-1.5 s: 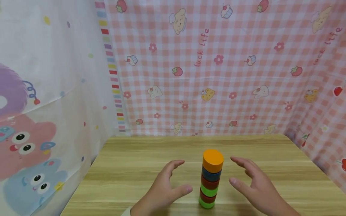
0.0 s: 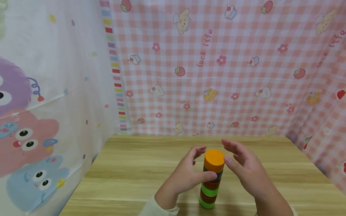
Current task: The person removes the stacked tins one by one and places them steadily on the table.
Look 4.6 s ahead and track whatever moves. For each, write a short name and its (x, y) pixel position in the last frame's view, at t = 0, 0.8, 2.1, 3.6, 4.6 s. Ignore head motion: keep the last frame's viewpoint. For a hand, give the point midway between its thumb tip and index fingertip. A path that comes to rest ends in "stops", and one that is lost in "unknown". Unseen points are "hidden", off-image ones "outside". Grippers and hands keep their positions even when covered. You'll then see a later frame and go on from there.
orange round tin: (214, 161) (215, 160) (218, 157) (225, 150) (224, 149)
left hand: (209, 155) (215, 162) stops
right hand: (219, 145) (213, 154) (213, 152) (221, 145) (220, 145)

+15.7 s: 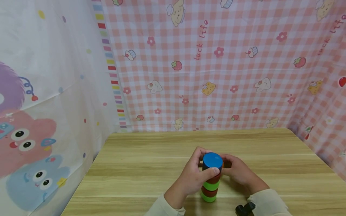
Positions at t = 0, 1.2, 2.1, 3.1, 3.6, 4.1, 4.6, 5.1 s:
left hand: (213, 158) (213, 159) (213, 156) (214, 156) (215, 162) (216, 165) stops
right hand: (212, 161) (213, 161) (217, 147) (220, 140) (219, 143) (215, 148) (212, 155) (209, 158)

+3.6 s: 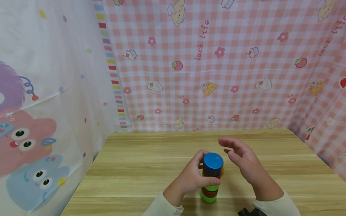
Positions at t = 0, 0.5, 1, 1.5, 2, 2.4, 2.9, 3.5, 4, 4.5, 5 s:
blue round tin: (213, 164) (213, 164) (213, 164) (213, 164) (213, 164) (216, 161) (219, 157) (225, 150) (227, 149) stops
right hand: (220, 143) (215, 149) (212, 155) (210, 158) (209, 158) (211, 156) (215, 151) (221, 146) (222, 145) stops

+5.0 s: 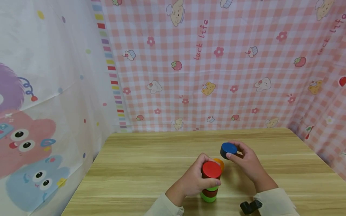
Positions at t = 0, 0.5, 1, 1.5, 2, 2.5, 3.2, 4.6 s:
blue round tin: (229, 151) (228, 153) (228, 154) (228, 155) (228, 157) (228, 158) (233, 156) (232, 162)
right hand: (224, 145) (224, 147) (223, 148) (223, 149) (223, 151) (222, 152) (227, 151) (227, 157)

